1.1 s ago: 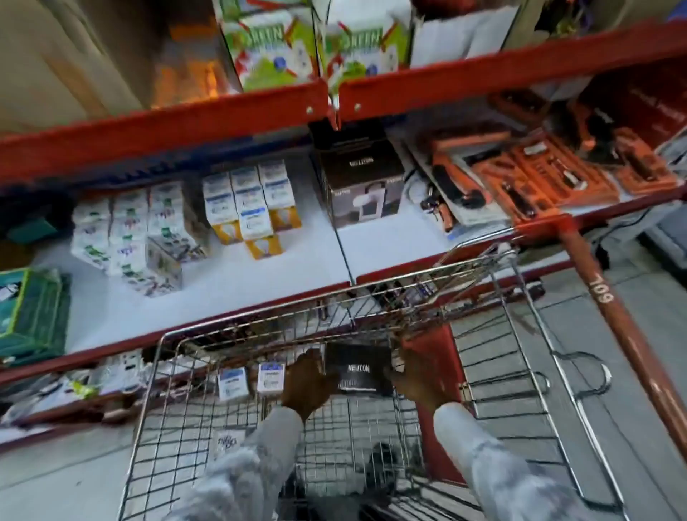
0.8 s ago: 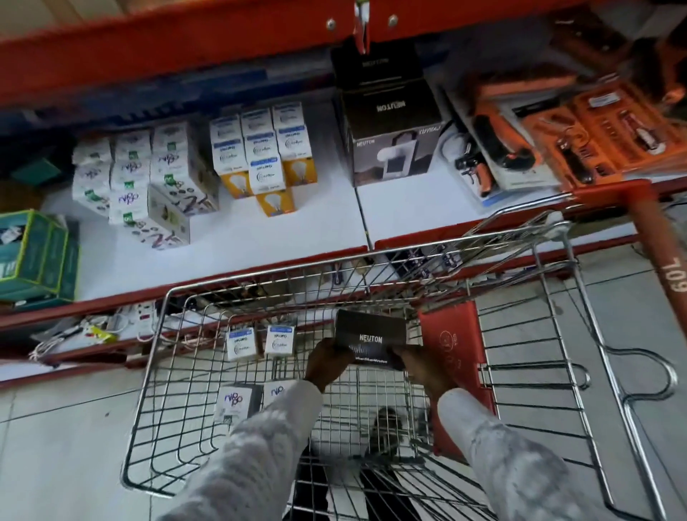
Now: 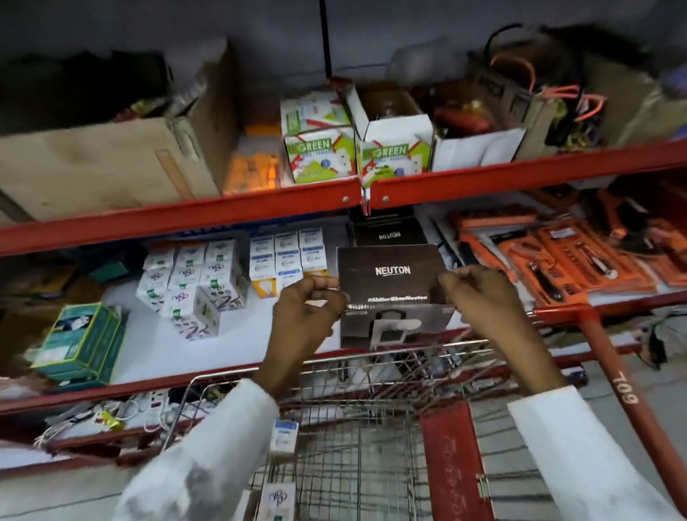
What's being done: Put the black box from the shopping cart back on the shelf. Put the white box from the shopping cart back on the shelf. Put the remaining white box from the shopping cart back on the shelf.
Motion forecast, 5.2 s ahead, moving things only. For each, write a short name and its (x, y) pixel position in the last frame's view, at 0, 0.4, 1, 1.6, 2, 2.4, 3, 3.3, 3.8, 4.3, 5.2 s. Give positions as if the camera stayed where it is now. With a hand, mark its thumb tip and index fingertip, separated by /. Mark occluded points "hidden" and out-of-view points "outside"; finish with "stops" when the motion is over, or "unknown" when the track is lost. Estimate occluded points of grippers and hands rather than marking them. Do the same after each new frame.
black Neuton box: (393, 290) (401, 289) (409, 287) stops
white, blue and orange bulb box: (247, 435) (247, 435) (247, 435) (242, 428) (226, 327) (260, 295) stops
white, blue and orange bulb box: (283, 437) (283, 437) (283, 437) (275, 424) (297, 318) (318, 290) stops
white Nippo box: (231, 504) (231, 504) (231, 504) (231, 504) (231, 504) (231, 504) (231, 504) (231, 504) (225, 497) (94, 372) (142, 316)
white Nippo box: (277, 502) (277, 502) (277, 502) (277, 502) (277, 502) (277, 502) (277, 502) (277, 502) (264, 493) (194, 350) (206, 305)
left hand: (343, 294)/(341, 287) (375, 308)/(370, 294) (238, 424)/(238, 405) (222, 444)/(242, 404) (223, 348)/(224, 303) (253, 313)/(257, 280) (238, 342)/(241, 306) (218, 494)/(245, 439) outside/(230, 463) (90, 403)/(100, 345) (143, 332)/(147, 296)
right hand: (444, 274)/(441, 289) (433, 286)/(435, 298) (320, 414)/(321, 398) (270, 448)/(274, 410) (285, 345)/(291, 302) (313, 307)/(313, 276) (303, 319)/(303, 278) (278, 459)/(279, 410) outside/(269, 474) (186, 381)/(197, 324) (206, 325)/(210, 285)

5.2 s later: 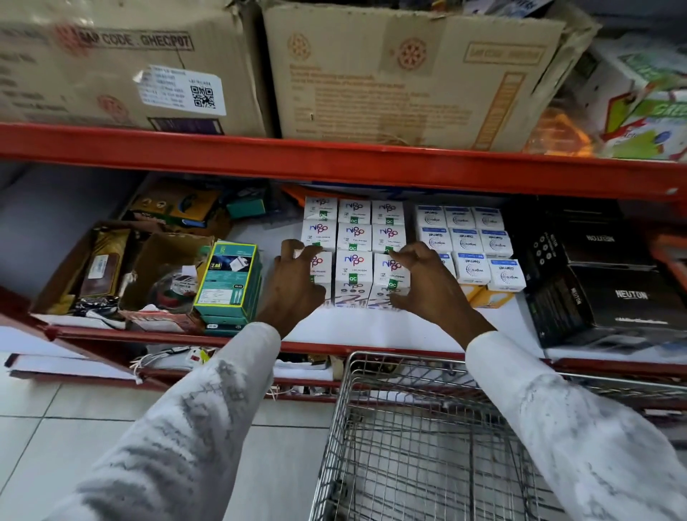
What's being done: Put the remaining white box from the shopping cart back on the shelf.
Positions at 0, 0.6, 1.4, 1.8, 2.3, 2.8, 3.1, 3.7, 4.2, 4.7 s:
left hand: (316, 293)/(319, 251) (313, 276)/(304, 276) (317, 272)/(309, 272) (360, 317)/(362, 313) (458, 272)/(434, 283) (453, 271)/(442, 278) (453, 270)/(441, 278) (471, 279)/(443, 291) (608, 313)/(590, 304) (617, 304)/(581, 298)
right hand: (390, 301)/(393, 253) (399, 277)/(402, 286) (396, 277)/(400, 278) (459, 300)/(454, 308) (517, 271)/(520, 283) (506, 275)/(512, 277) (505, 272)/(509, 274) (554, 292)/(558, 287) (664, 317)/(667, 311) (668, 314)/(673, 307)

